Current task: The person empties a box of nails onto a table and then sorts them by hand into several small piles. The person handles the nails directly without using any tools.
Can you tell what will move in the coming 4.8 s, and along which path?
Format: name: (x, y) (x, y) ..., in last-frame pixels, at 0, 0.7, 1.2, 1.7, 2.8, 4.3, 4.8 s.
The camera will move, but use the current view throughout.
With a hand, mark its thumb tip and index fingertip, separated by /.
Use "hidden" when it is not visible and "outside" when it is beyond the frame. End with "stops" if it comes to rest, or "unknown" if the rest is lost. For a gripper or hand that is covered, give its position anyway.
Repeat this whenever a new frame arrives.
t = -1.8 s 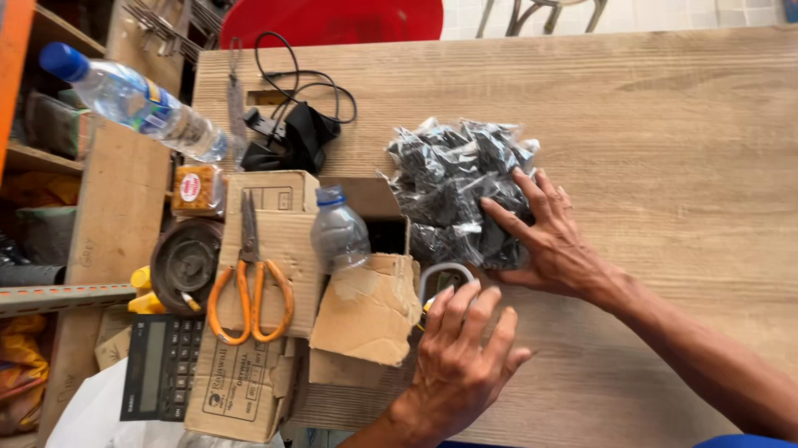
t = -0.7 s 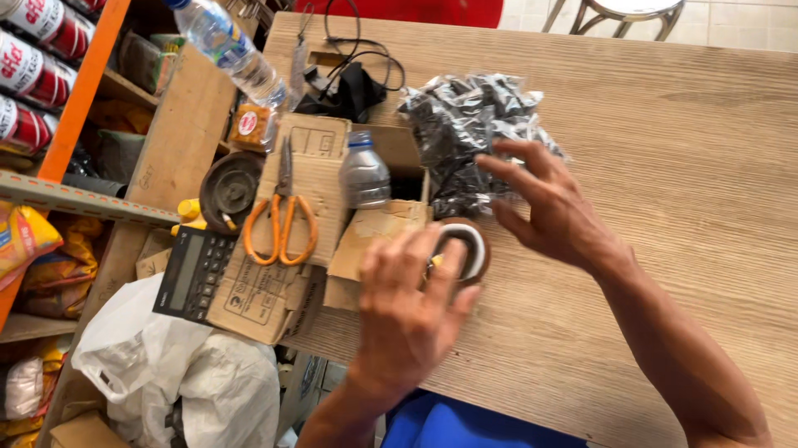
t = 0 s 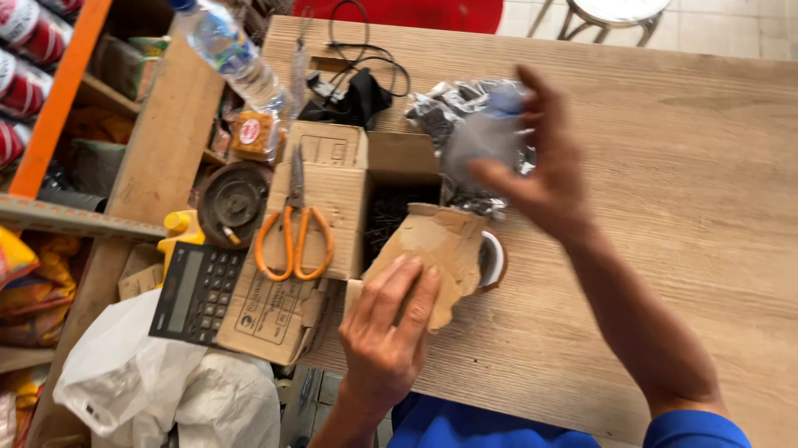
cut-off plastic bottle top: (484, 143) (586, 228) stops
torn cardboard piece: (426, 261) (594, 218) (604, 73) (575, 75) stops
left hand: (424, 305)/(437, 271) (578, 243)/(599, 225) (481, 292)/(468, 266) (435, 301)/(414, 286) (381, 294)/(363, 274) stops
right hand: (469, 163)/(519, 71) (604, 242)/(660, 179) (631, 84)/(615, 70) (487, 160)/(460, 144) (424, 288)/(373, 247) (427, 266)/(385, 242) (423, 265)/(377, 245)

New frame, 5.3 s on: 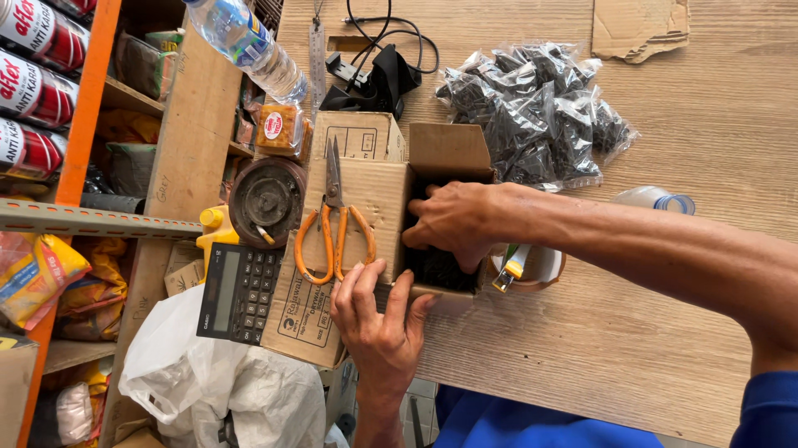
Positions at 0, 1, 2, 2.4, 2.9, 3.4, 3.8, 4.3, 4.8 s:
large handful of black nails: hidden (440, 254) (448, 217) (444, 219) (429, 224) (476, 229) (673, 256) (651, 259) (663, 246)
left hand: (430, 299)/(410, 275) (478, 282)/(403, 238) (435, 224)/(416, 202) (422, 235)/(412, 209) (377, 239)/(417, 218) (434, 218)/(439, 214) (704, 237)/(703, 237) (648, 246)/(649, 244) (676, 268)/(668, 236)
right hand: (467, 263)/(423, 249) (473, 269)/(422, 258) (440, 249)/(424, 212) (439, 247)/(418, 210) (410, 243)/(401, 212) (463, 213)/(441, 216) (711, 240)/(661, 226) (652, 252)/(625, 230) (662, 272)/(667, 219)

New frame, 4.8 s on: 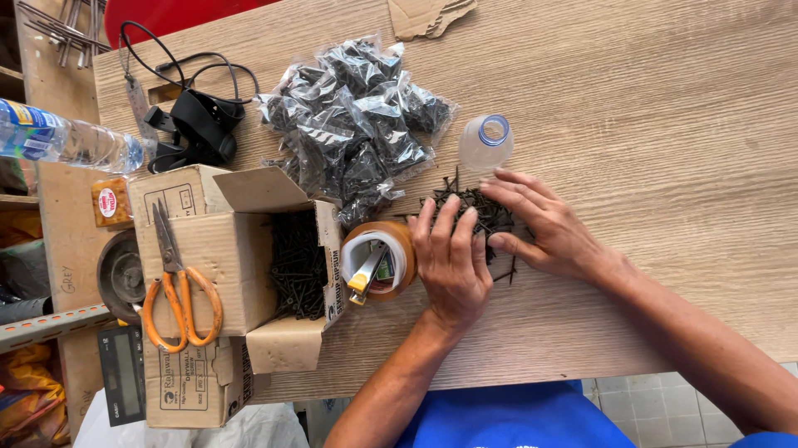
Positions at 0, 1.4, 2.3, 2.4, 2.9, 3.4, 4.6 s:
large handful of black nails: (478, 218) (486, 210) (488, 212) (485, 207) (479, 209) (479, 205) (488, 202)
left hand: (483, 239)/(474, 209) (495, 247)/(480, 206) (490, 251)/(457, 199) (489, 243)/(484, 208) (488, 253)/(489, 230) (476, 238)/(482, 218) (524, 258)/(510, 234)
right hand: (490, 239)/(481, 189) (505, 239)/(501, 204) (506, 248)/(500, 239) (511, 245)/(502, 222) (508, 249)/(495, 230) (498, 239)/(490, 221) (554, 248)/(549, 230)

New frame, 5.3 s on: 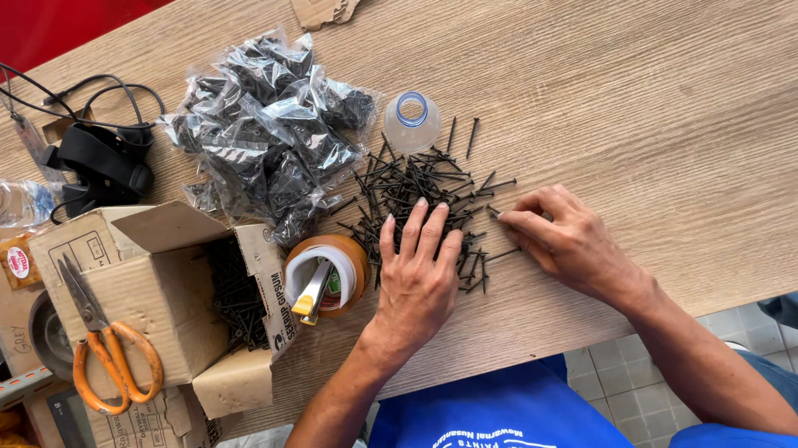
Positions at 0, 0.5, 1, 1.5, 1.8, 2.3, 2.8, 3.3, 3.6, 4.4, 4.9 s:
small bundle of black nails: (501, 215) (518, 223) (527, 225) (527, 225) (527, 225) (524, 224) (524, 215) stops
left hand: (446, 264)/(459, 237) (449, 267)/(464, 242) (461, 271)/(463, 240) (457, 271)/(473, 246) (463, 274)/(478, 257) (468, 271)/(476, 253) (482, 243)/(478, 221) (476, 239)/(470, 219) (497, 251)/(491, 248) (525, 251)/(519, 254) (514, 238)/(511, 245)
right hand: (510, 230)/(501, 218) (523, 232)/(515, 228) (492, 259)/(488, 253) (514, 262)/(507, 255) (534, 268)/(523, 265) (523, 234)/(520, 228) (487, 191)/(482, 178) (521, 173)/(525, 147) (516, 170)/(524, 130) (520, 165)/(514, 151) (475, 125)/(470, 120)

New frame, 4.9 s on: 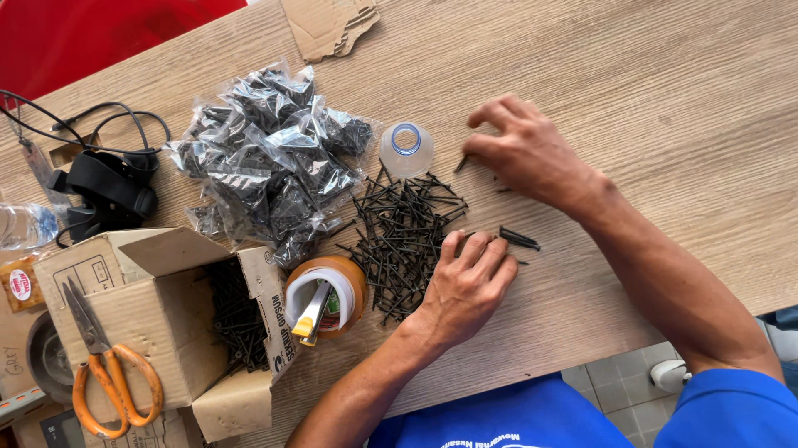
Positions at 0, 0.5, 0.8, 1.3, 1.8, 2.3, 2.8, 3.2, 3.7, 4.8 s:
small bundle of black nails: (519, 239) (519, 239) (523, 230) (526, 161) (494, 94) (490, 99) (485, 47) (491, 46) stops
left hand: (509, 260)/(506, 267) (499, 256)/(502, 231) (505, 252)/(502, 213) (496, 255)/(491, 230) (483, 248)/(475, 234) (466, 124)/(458, 92) (467, 67)/(469, 61) (469, 71)/(474, 52) (454, 191)/(453, 164) (471, 234)/(477, 232)
right hand: (470, 151)/(465, 147) (519, 198)/(516, 184) (507, 254)/(512, 214) (525, 177)/(529, 161) (502, 94)/(492, 83) (495, 110)/(487, 91) (493, 51)/(479, 37) (492, 51)/(482, 33) (474, 190)/(467, 179) (541, 227)/(532, 211)

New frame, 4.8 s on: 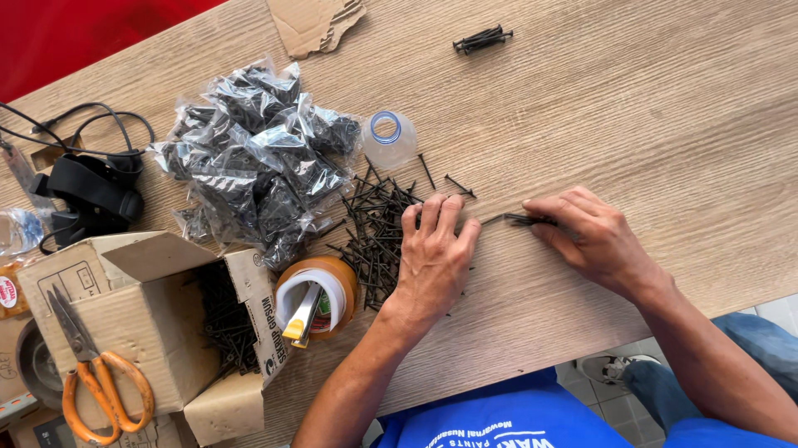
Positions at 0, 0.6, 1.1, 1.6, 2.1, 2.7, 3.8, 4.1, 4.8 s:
small bundle of black nails: (524, 220) (514, 223) (515, 232) (518, 245) stops
few black nails: hidden hidden hidden hidden (452, 128) (454, 189) (467, 192) (471, 193) (492, 217)
left hand: (463, 233)/(469, 231) (502, 240)/(506, 235) (496, 241)/(498, 226) (494, 247)/(496, 242) (495, 250)/(499, 241) (505, 260)/(509, 254) (501, 260)/(506, 256) (503, 257)/(507, 250) (497, 246)/(504, 239)
right hand: (533, 225)/(524, 209) (512, 231)/(507, 221) (525, 231)/(512, 225) (466, 186)/(466, 184) (468, 168)/(469, 166) (463, 190)/(459, 199) (432, 213)/(436, 213) (488, 189)/(484, 179) (504, 217)/(502, 214)

